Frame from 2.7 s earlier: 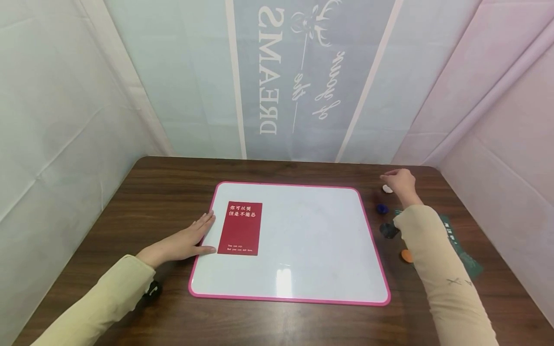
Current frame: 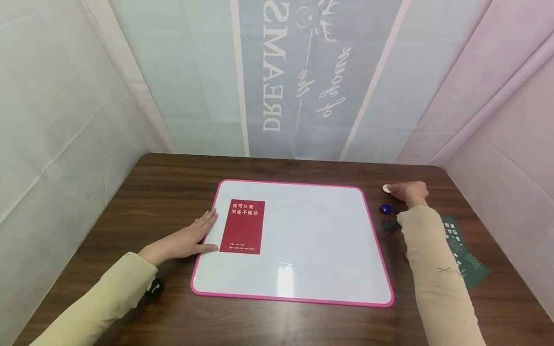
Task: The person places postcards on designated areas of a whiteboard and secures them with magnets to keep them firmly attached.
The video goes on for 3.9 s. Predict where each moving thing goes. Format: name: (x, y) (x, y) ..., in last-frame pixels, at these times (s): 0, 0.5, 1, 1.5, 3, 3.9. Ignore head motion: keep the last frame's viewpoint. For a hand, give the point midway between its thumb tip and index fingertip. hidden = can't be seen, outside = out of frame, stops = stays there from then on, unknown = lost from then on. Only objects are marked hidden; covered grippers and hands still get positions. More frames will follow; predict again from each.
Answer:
white round magnet: (387, 188) (384, 187) (378, 184) (367, 182) (341, 180) (326, 183)
right hand: (409, 186) (401, 185) (390, 182) (376, 178) (350, 178) (334, 180)

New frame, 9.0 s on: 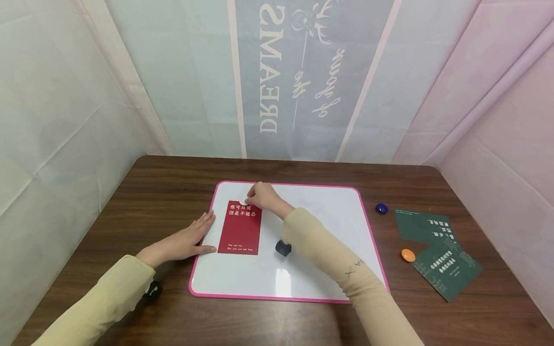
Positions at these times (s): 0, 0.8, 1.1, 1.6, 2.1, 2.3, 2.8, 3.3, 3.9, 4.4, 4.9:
right hand: (249, 200) (265, 208) (272, 211) (287, 215) (300, 217) (307, 218) (325, 217) (343, 215) (367, 216) (385, 218) (401, 216)

